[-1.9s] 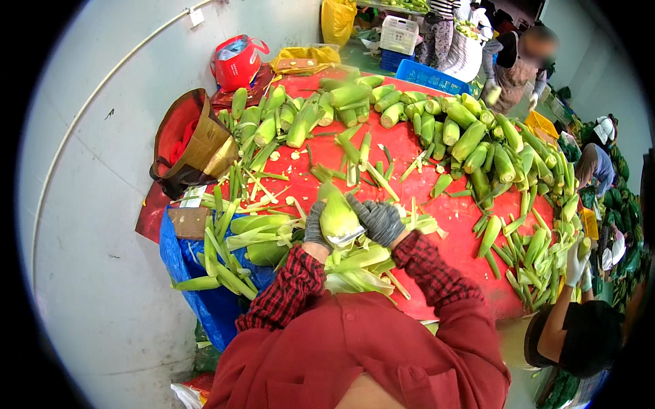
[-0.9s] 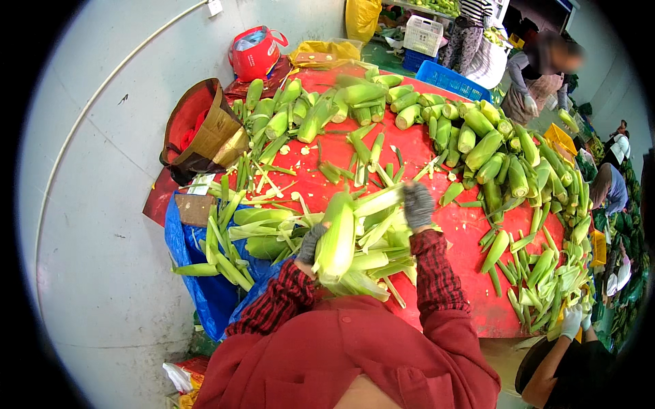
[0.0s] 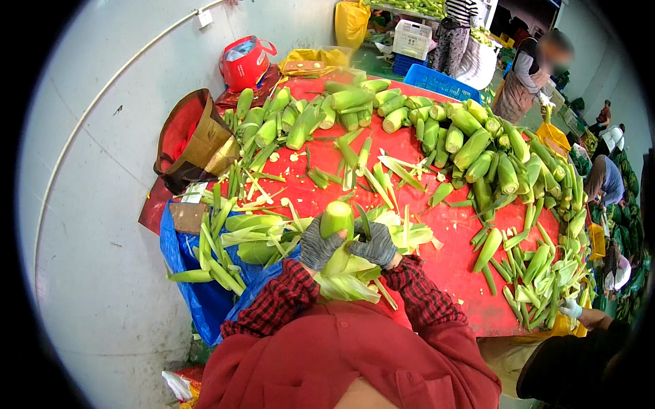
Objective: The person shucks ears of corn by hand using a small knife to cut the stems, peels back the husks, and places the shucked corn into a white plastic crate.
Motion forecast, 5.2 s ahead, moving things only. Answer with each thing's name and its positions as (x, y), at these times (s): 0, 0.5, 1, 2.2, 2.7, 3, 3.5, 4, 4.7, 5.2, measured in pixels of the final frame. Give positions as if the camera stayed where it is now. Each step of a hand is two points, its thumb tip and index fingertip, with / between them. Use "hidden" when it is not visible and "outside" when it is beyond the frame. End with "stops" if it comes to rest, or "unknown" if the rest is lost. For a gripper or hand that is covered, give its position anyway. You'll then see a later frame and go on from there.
pale green ear of corn: (337, 231) (330, 237) (336, 247) (328, 234) (332, 244) (334, 234) (313, 231) (327, 224) (305, 218) (336, 224)
small knife with wooden handle: (365, 227) (364, 225) (364, 227) hidden (361, 220) (370, 213) (422, 211) (366, 221) (425, 211) (360, 217)
broad light green husk leaf: hidden hidden hidden hidden hidden hidden (387, 216) (392, 183) stops
left hand: (346, 233)/(337, 215) (339, 235)/(331, 219) (343, 247)/(336, 229) (328, 217)/(324, 205) (339, 240)/(332, 217) (338, 231)/(324, 209) (288, 215)/(295, 207) (343, 230)/(321, 208) (285, 212)/(283, 200) (317, 191)/(318, 177)
right hand: (348, 247)/(350, 231) (347, 243)/(347, 232) (349, 242)/(352, 239) (352, 232)/(363, 208) (347, 238)/(349, 233) (352, 233)/(353, 230) (402, 222)/(403, 221) (346, 229)/(351, 215) (407, 212)/(409, 214) (340, 240)/(339, 218)

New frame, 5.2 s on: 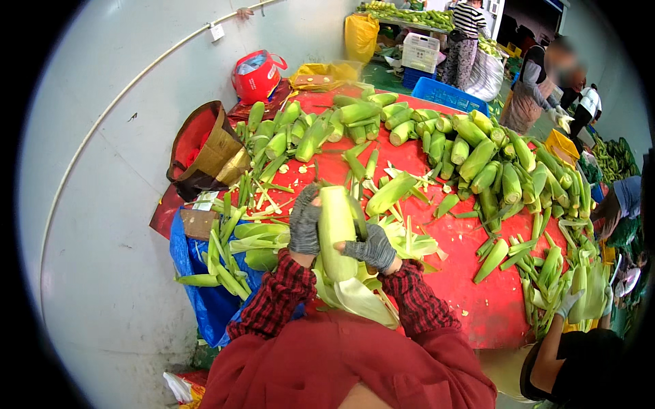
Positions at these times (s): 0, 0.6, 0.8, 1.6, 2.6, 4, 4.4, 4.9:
pale green ear of corn: (337, 231) (336, 227) (335, 227) (329, 225) (327, 232) (327, 205) (352, 208) (344, 224)
small knife with wooden handle: (360, 225) (354, 236) (356, 236) (360, 217) (375, 211) (396, 189) (393, 192) (386, 197)
left hand: (319, 199)/(320, 187) (345, 224)/(327, 206) (344, 225)/(324, 207) (329, 222)/(324, 200) (316, 223)/(328, 208) (339, 220)/(318, 184) (340, 249)/(316, 195) (343, 252)/(341, 217)
right hand: (340, 247)/(340, 226) (347, 240)/(355, 229) (350, 237)/(357, 232) (341, 224)/(346, 212) (362, 213)/(363, 214) (369, 196)/(371, 179) (366, 194)/(370, 181) (361, 205)/(363, 188)

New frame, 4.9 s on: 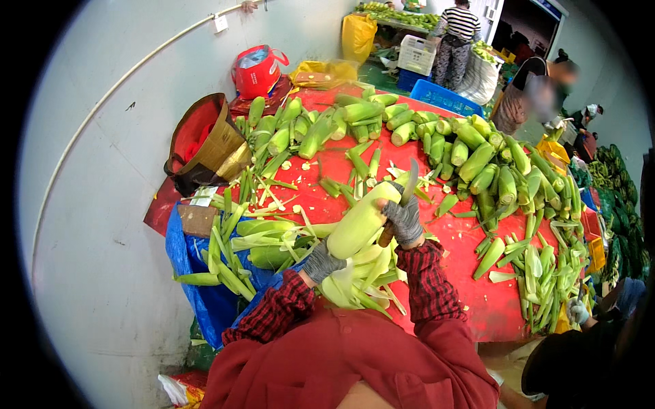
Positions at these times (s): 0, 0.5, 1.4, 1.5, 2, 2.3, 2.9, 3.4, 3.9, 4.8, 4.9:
pale green ear of corn: (363, 221) (350, 246) (308, 257) (320, 256) (325, 269) (327, 269) (324, 292) (323, 287) (328, 293) (379, 292) (403, 319)
small knife with wooden handle: (405, 196) (399, 211) (357, 297) (353, 292) (337, 276) (345, 270) (354, 278) (348, 281) (345, 290) (388, 333) (403, 354)
left hand: (359, 249)/(356, 214) (317, 285)/(327, 270) (319, 266)/(306, 232) (331, 276)/(323, 240) (332, 290)/(328, 258) (333, 289)/(333, 261) (335, 295)/(342, 271) (337, 296)/(332, 272) (337, 308)/(338, 281) (369, 252)/(382, 248) (383, 268)/(390, 269)
right hand: (382, 203)/(382, 187) (379, 215)/(372, 205) (349, 294)/(334, 291) (354, 287)/(355, 272) (348, 277)/(349, 267) (350, 268)/(347, 251) (356, 277)/(355, 262) (356, 287)/(357, 274) (352, 291)/(352, 271) (367, 336)/(365, 321) (387, 354)/(380, 338)

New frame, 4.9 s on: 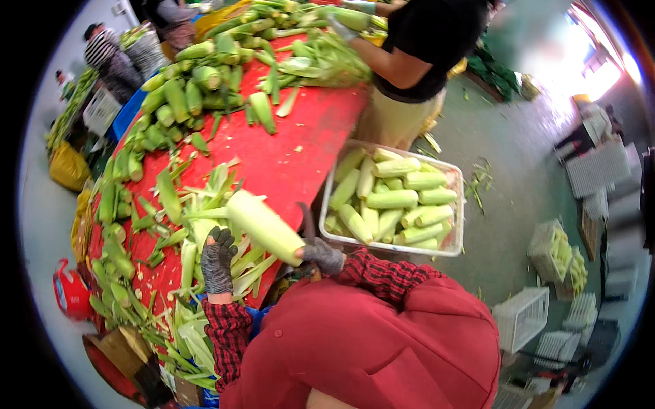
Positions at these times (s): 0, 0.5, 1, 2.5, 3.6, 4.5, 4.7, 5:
pale green ear of corn: (266, 228) (378, 207) hidden hidden hidden hidden hidden hidden
small knife with wooden handle: (310, 233) (390, 216) hidden (172, 217) (257, 359) hidden hidden hidden
bunch of pale corn husks: (213, 220) (213, 220) (213, 220) (157, 221) hidden hidden hidden hidden
left hand: (208, 239)/(219, 228) (238, 242)/(244, 239) (196, 298)/(196, 291) (165, 250)/(157, 256) (284, 406)/outside (180, 304)/(170, 307) (163, 339)/(163, 350) (154, 336)/(161, 351)
right hand: (300, 252)/(287, 254) (381, 226)/(387, 234) (363, 204)/(369, 197) (178, 237)/(174, 230) (268, 363)/(255, 360) (190, 170)/(196, 165) (203, 148)/(213, 137) (182, 158)/(189, 148)

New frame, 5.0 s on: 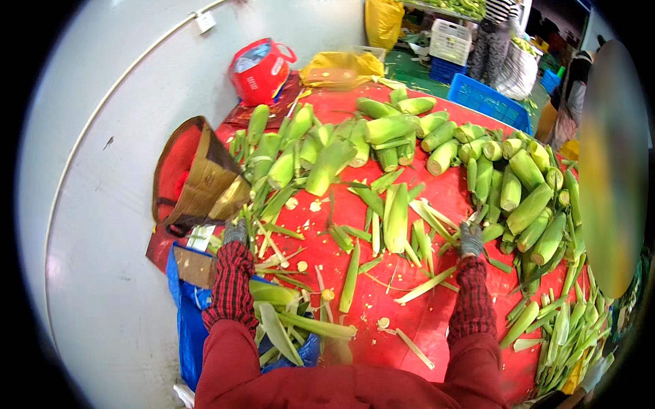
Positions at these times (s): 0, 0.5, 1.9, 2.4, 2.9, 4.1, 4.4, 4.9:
small knife with wooden handle: hidden hidden (221, 320) (468, 303) hidden (330, 355) (333, 345) (339, 370)
green ear of corn: hidden hidden hidden hidden (546, 226) (317, 341) (312, 340) (326, 345)
bunch of green husk scraps: (387, 225) (337, 211) hidden hidden hidden hidden hidden hidden
left hand: (243, 218)/(228, 222) (327, 219)/(318, 214) (203, 332)/(202, 327) (308, 335)/(307, 329) (317, 332)/(315, 327) (294, 329)/(317, 317) (288, 327)/(303, 319) (310, 333)/(329, 328)
right hand: (462, 223)/(472, 221) (343, 217)/(362, 208) (225, 331)/(231, 327) (482, 287)/(477, 287) (533, 233)/(542, 243) (348, 355)/(327, 331) (325, 351)/(319, 333) (337, 366)/(335, 354)

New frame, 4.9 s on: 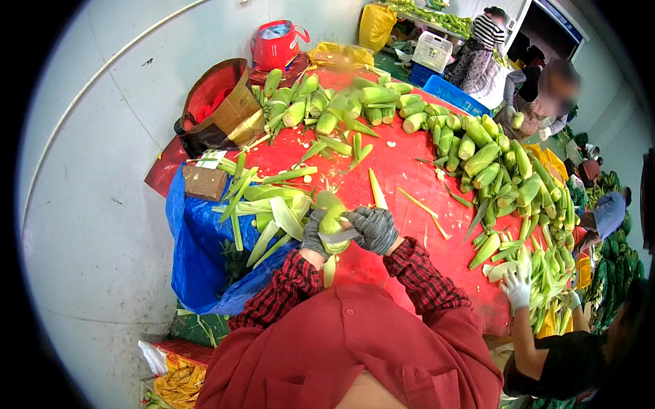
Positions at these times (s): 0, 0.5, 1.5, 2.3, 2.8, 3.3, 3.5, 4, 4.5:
small knife with wooden handle: (348, 234) (445, 182) (371, 213) (380, 207) (387, 206) (436, 191) (419, 199) (365, 220) (372, 213)
green ear of corn: (333, 224) (339, 226) (346, 225) (351, 230) (349, 214) (329, 228) (327, 222) (347, 199) (358, 212)
broad dark green husk leaf: hidden hidden hidden hidden (374, 213) (407, 204) (415, 193) stops
left hand: (322, 208)/(336, 207) (322, 224)/(349, 219) (353, 223)/(345, 206) (356, 230)/(351, 210) (360, 220)/(349, 205) (314, 209)/(333, 207) (296, 199)/(329, 197) (341, 202)/(340, 194) (337, 207)/(338, 203)
right hand: (346, 229)/(346, 216) (431, 178)/(426, 184) (358, 233)/(359, 230) (368, 222)/(368, 229) (374, 219)/(372, 225) (424, 198)/(420, 203) (395, 206)/(396, 203) (354, 237)/(374, 206) (358, 235)/(369, 209)

